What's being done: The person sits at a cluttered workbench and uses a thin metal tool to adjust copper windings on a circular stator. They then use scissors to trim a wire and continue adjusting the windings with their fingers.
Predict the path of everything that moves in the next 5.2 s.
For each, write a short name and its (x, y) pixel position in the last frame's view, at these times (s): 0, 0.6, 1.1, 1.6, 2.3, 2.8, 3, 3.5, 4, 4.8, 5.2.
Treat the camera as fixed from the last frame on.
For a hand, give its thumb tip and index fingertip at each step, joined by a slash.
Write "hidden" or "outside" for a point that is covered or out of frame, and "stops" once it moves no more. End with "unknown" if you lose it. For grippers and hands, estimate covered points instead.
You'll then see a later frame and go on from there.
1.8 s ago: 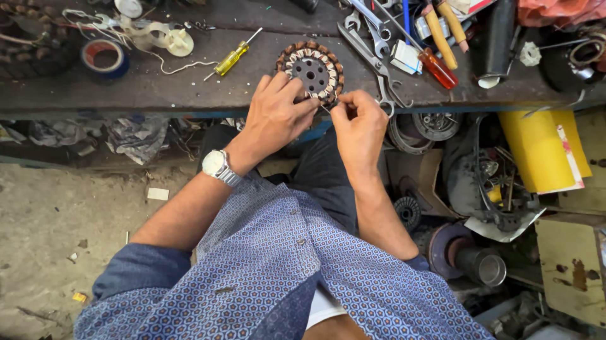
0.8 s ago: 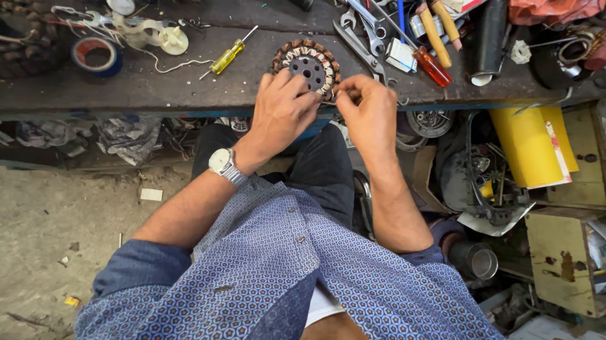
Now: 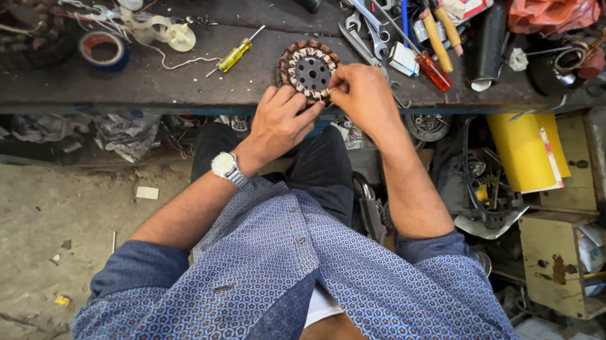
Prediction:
round stator with copper windings: (311, 73) (312, 75) (317, 77) (324, 79) (328, 83) (327, 86) (328, 84) (324, 82) (325, 84) (319, 78) (320, 77)
thin metal needle tool: (329, 93) (333, 88) (333, 102) (333, 116) (344, 125) (342, 118) (337, 120) (338, 117) (342, 117) (331, 115) (343, 105)
left hand: (312, 122)/(322, 104) (311, 122)/(325, 104) (317, 124)/(322, 112) (323, 119)/(324, 108) (339, 129)/(341, 121) (341, 113)/(337, 109) (337, 108)/(331, 105) (332, 92)/(330, 101) (326, 127)/(334, 114) (311, 128)/(324, 109) (311, 129)/(324, 109)
right hand: (333, 90)/(334, 83) (338, 91)/(343, 92) (329, 108)/(331, 104) (341, 117)/(340, 114) (357, 124)/(357, 121) (351, 121)/(349, 118) (341, 126)/(340, 122) (338, 129)/(340, 121) (354, 119)/(359, 115) (341, 110)/(346, 107) (337, 112)/(341, 111)

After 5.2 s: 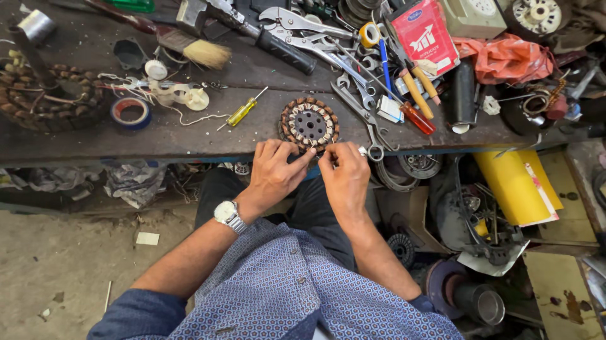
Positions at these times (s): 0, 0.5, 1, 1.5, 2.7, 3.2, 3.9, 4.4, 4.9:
thin metal needle tool: (330, 146) hidden hidden hidden (319, 148) (318, 154) (317, 153) stops
left hand: (304, 168)/(315, 151) (304, 168)/(315, 150) (303, 169)/(314, 150) (304, 159)/(311, 147) (308, 151)/(316, 143) (311, 149)/(312, 142) (305, 154)/(307, 147) (308, 151)/(305, 146) (310, 154)/(306, 148)

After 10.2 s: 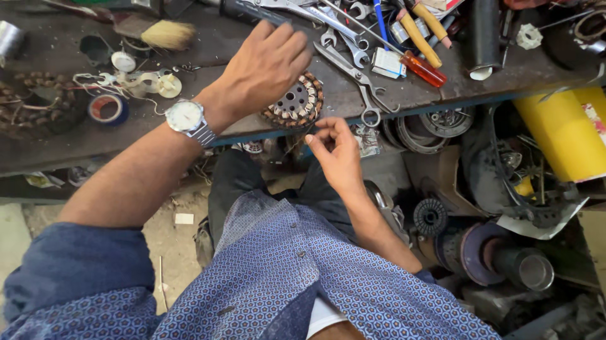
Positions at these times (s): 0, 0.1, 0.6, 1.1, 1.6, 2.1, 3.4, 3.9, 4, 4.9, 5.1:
left hand: (298, 70)/(296, 59) (311, 62)/(307, 54) (292, 103)/(284, 92) (299, 118)/(293, 110) (301, 137)/(292, 118) (302, 138)/(296, 119) (299, 124)/(294, 117) (296, 123)/(292, 119) (296, 124)/(292, 118) (299, 134)/(289, 109) (299, 134)/(288, 109)
right hand: (308, 137)/(317, 125) (307, 136)/(316, 123) (309, 95)/(306, 94) (317, 94)/(308, 93) (335, 107)/(328, 121) (345, 113)/(335, 122) (337, 97)/(327, 105) (347, 94)/(338, 102) (349, 96)/(340, 104) (329, 125)/(321, 133) (329, 119)/(324, 134)

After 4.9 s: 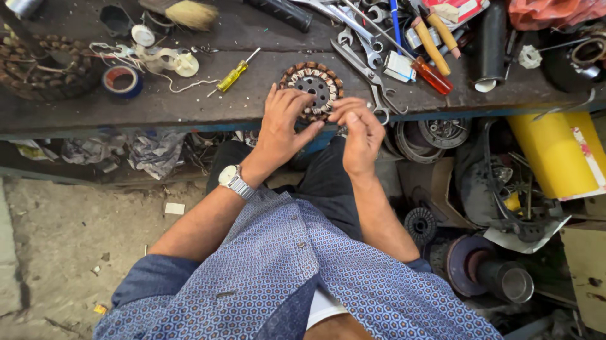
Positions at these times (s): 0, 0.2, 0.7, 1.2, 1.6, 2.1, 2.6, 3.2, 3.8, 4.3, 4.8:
round stator with copper windings: (311, 92) (313, 92) (313, 93) (314, 92) (314, 92) (314, 92) (314, 92) (314, 92) (314, 92) (314, 108) (311, 127)
large metal scissors: (371, 76) (371, 76) (371, 76) (371, 76) (371, 76) (377, 87) (382, 104) (345, 155) (339, 166) (326, 168) (312, 152)
left hand: (319, 124)/(313, 98) (318, 125)/(312, 99) (321, 126)/(313, 110) (334, 135)/(340, 133) (336, 138)/(339, 142) (338, 141)/(332, 145) (314, 134)/(302, 153) (316, 135)/(301, 154) (317, 142)/(309, 162) (297, 151)/(283, 172) (293, 150)/(281, 164)
right hand: (350, 116)/(341, 124) (352, 111)/(345, 125) (363, 120)/(353, 131) (342, 149)/(337, 143) (379, 111)/(387, 96) (377, 122)/(388, 107) (365, 141)/(379, 141) (339, 205)/(342, 187) (363, 199)/(357, 193) (367, 188)/(352, 196) (343, 169)/(329, 175)

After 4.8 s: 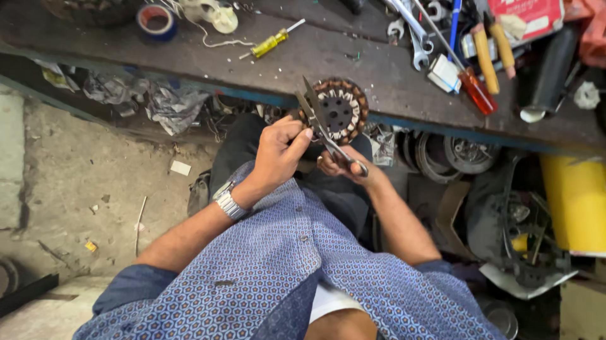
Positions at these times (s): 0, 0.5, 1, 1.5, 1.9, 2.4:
round stator with copper windings: (334, 112) (336, 98) (343, 75) stops
large metal scissors: (327, 140) (325, 116) (325, 86) (320, 79) (313, 105) (418, 49)
left hand: (309, 133)/(292, 145) (304, 111)/(311, 116) (302, 80)/(296, 94) (304, 64)/(299, 91) (282, 94)/(268, 57) (337, 111)/(334, 66)
right hand: (357, 167)/(339, 168) (367, 153)/(336, 158) (374, 119)/(320, 135) (357, 109)/(321, 130) (348, 142)/(329, 148) (398, 88)/(416, 85)

